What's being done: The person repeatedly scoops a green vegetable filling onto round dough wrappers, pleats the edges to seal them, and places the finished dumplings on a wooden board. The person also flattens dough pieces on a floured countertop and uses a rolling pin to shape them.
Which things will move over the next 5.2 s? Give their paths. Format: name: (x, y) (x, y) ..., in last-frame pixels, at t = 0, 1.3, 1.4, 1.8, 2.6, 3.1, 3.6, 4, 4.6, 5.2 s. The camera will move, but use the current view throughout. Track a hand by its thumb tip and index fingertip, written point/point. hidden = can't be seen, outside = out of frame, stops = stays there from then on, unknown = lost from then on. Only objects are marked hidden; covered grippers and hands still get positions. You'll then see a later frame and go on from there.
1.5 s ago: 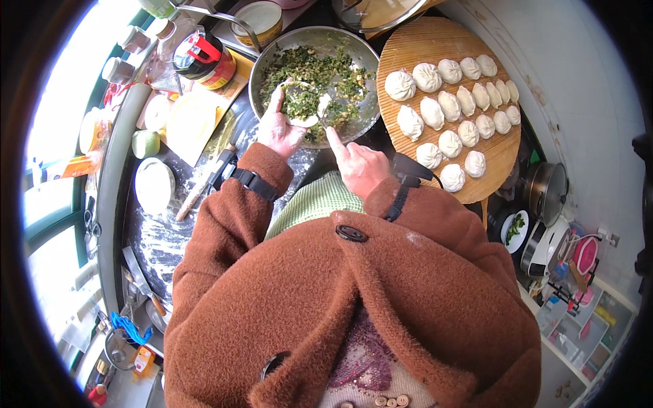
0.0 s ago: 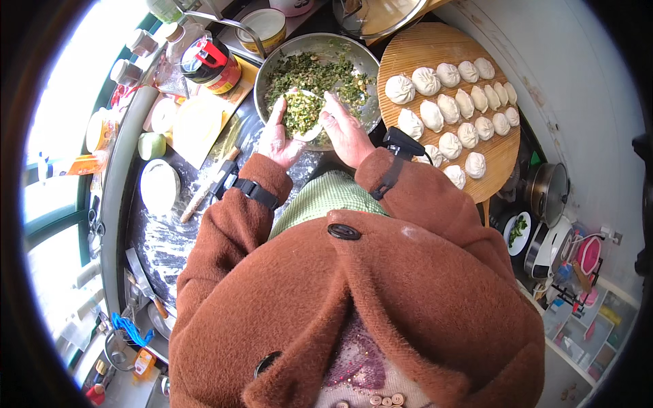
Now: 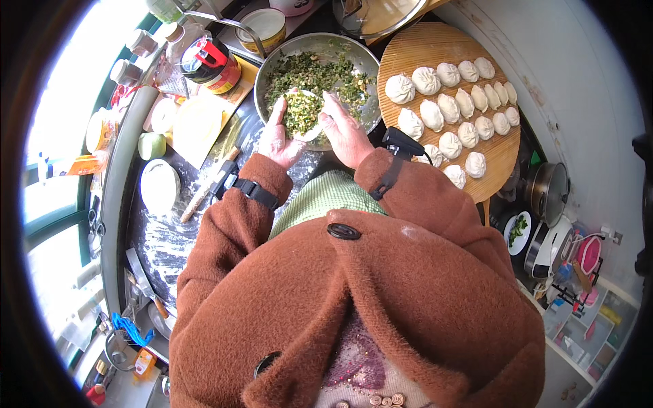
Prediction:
vegetable-filled dough bun: (302, 114) (306, 120) (307, 120) (308, 125) (314, 124) (312, 127) (313, 126) (315, 132) (318, 140) (321, 143)
left hand: (281, 100)/(296, 91) (288, 102)/(307, 93) (290, 101)/(310, 93) (295, 106)/(313, 106) (307, 107)/(319, 101) (312, 117)/(319, 106) (306, 105)/(321, 102) (311, 112)/(320, 106) (321, 124)/(327, 115) (322, 125)/(333, 115)
right hand: (322, 116)/(329, 93) (329, 117)/(326, 109) (330, 116)/(327, 110) (327, 121)/(327, 112) (336, 120)/(336, 115) (331, 117)/(328, 107) (332, 118)/(332, 115) (327, 125)/(329, 119) (329, 127)/(331, 118) (334, 133)/(336, 128)

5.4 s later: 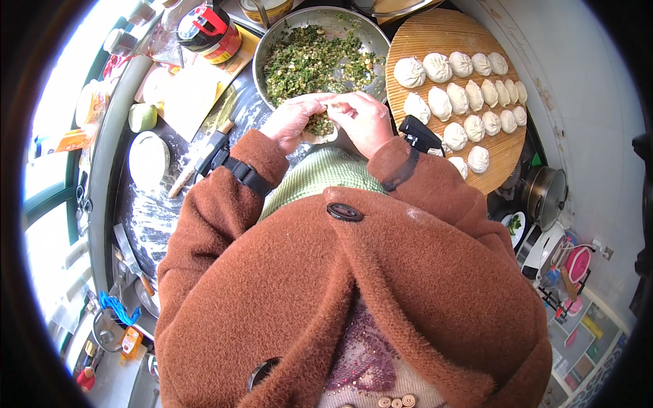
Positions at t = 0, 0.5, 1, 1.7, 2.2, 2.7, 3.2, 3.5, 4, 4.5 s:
vegetable-filled dough bun: (319, 123) (318, 106) (318, 104) (314, 109) (316, 111) (314, 121) (316, 124) (314, 121) (318, 126) (318, 119)
left hand: (322, 107)/(335, 97) (311, 80)/(325, 80) (321, 101)/(325, 84) (318, 109)/(324, 91) (317, 98)/(324, 91) (319, 107)/(327, 100) (314, 105)/(321, 98) (315, 105)/(324, 97) (319, 111)/(332, 104) (318, 105)/(329, 91)
right hand: (332, 115)/(333, 105) (337, 101)/(339, 94) (338, 102)/(337, 98) (332, 113)/(335, 108) (331, 116)/(333, 112) (329, 114)/(331, 106) (323, 117)/(323, 108) (324, 114)/(327, 107) (327, 119)/(325, 112) (333, 116)/(334, 108)

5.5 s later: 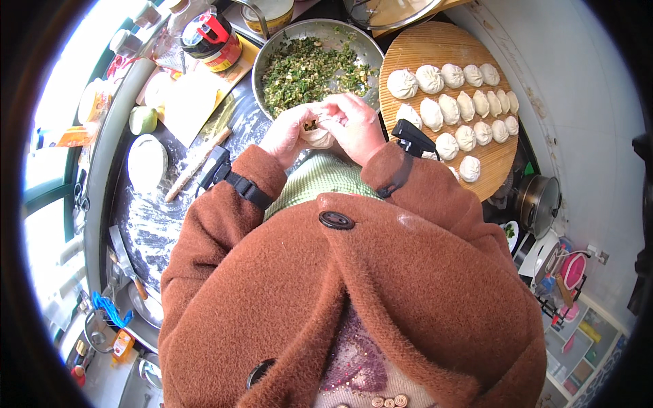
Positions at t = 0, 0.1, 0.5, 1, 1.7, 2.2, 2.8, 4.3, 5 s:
vegetable-filled dough bun: (317, 132) (316, 132) (318, 132) (319, 139) (316, 131) (319, 145) (313, 133) (301, 137) (305, 157)
left hand: (317, 111)/(332, 106) (316, 113)/(330, 105) (314, 112)/(322, 104) (321, 117)/(335, 112) (295, 104)/(324, 104) (316, 112)/(331, 117) (290, 114)/(325, 110) (274, 107)/(317, 114) (289, 112)/(328, 143)
right hand: (324, 120)/(325, 115) (324, 115)/(327, 110) (323, 119)/(329, 116) (323, 131)/(322, 118) (327, 122)/(332, 118) (327, 135)/(324, 124) (328, 129)/(331, 128) (321, 139)/(326, 133) (312, 155)/(295, 116)

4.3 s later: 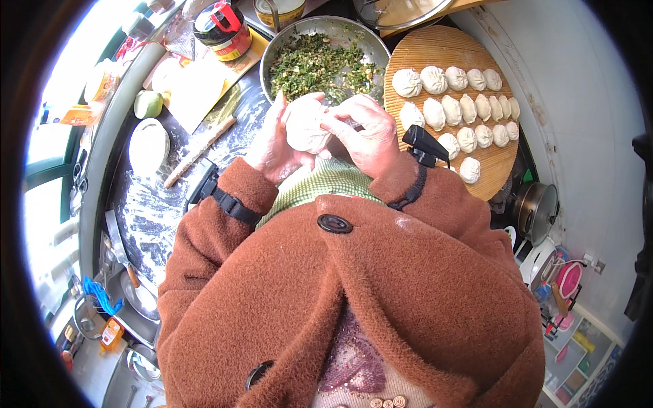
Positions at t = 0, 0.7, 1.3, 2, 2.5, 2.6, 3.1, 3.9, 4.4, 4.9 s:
vegetable-filled dough bun: (307, 124) (309, 144) (282, 129) (288, 138) (261, 177) (259, 178) (210, 168) (207, 204) (215, 186) (219, 189)
left hand: (282, 94)/(324, 104) (297, 99)/(333, 132) (254, 100)/(300, 110) (268, 114)/(301, 115) (236, 166)/(272, 153) (224, 173)/(254, 154) (190, 245)/(198, 233) (184, 233)/(175, 235) (203, 213)/(193, 202) (207, 227)/(203, 216)
right hand: (326, 128)/(332, 122) (318, 142)/(303, 102) (301, 112)/(299, 96) (296, 145)/(294, 133) (270, 203)/(248, 172) (252, 193)/(243, 161) (199, 184)/(200, 166) (218, 216)/(198, 206) (221, 199)/(207, 182) (211, 171)/(208, 179)

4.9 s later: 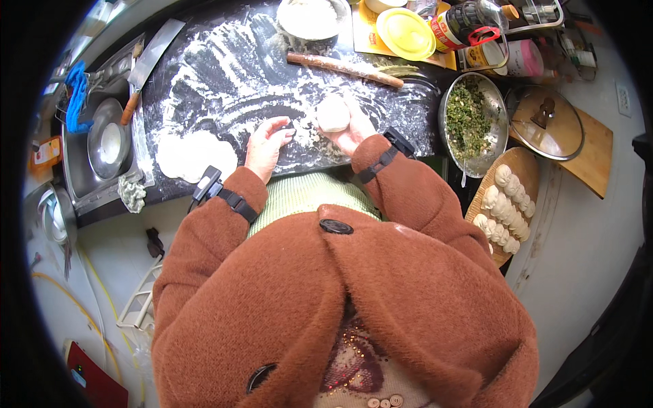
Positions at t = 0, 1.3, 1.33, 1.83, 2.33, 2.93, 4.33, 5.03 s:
vegetable-filled dough bun: (333, 114) (313, 114) (311, 114) (313, 119) (507, 250) (492, 251) (506, 262) (506, 262)
left hand: (285, 133)/(287, 119) (268, 138)/(274, 131) (266, 138)/(272, 131) (262, 130)/(269, 123) (275, 119)/(281, 112) (294, 136)/(300, 127) (213, 158)/(202, 159) (214, 147)/(211, 143)
right hand: (345, 95)/(330, 97) (298, 126)/(300, 110) (297, 124)/(299, 109) (295, 122)/(301, 107) (494, 224)/(493, 210) (488, 243)/(494, 245) (472, 202)/(470, 199) (457, 199)/(454, 194)

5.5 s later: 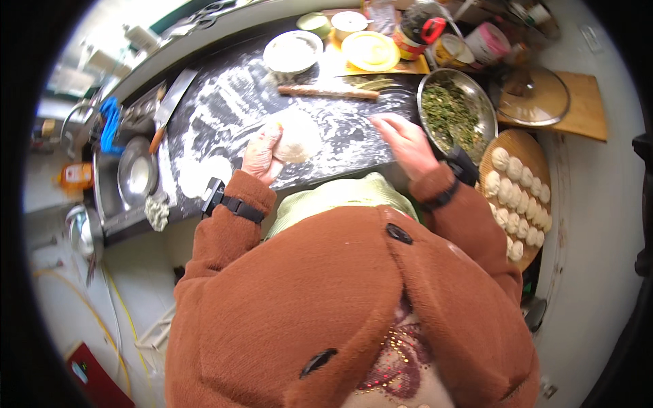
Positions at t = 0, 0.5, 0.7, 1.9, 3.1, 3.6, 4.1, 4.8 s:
metal spoon: (456, 160) (456, 160) (456, 160) (456, 160) (453, 154) (456, 137) (452, 119) (436, 141)
round dough wrapper: (293, 136) (344, 135) (357, 124) (363, 133) (406, 112) (398, 111) stops
left hand: (277, 127)/(287, 122) (339, 109)/(347, 111) (346, 113)/(357, 111) (352, 141)/(364, 125) (404, 106)/(408, 100) (396, 101)/(400, 99) (398, 98)/(400, 99) (397, 93)/(399, 98)
right hand: (379, 124)/(374, 126) (347, 115)/(355, 116) (372, 102)/(372, 112) (358, 143)/(381, 123) (444, 166)/(453, 166) (458, 159)/(459, 151) (457, 136)/(455, 131) (441, 149)/(433, 146)

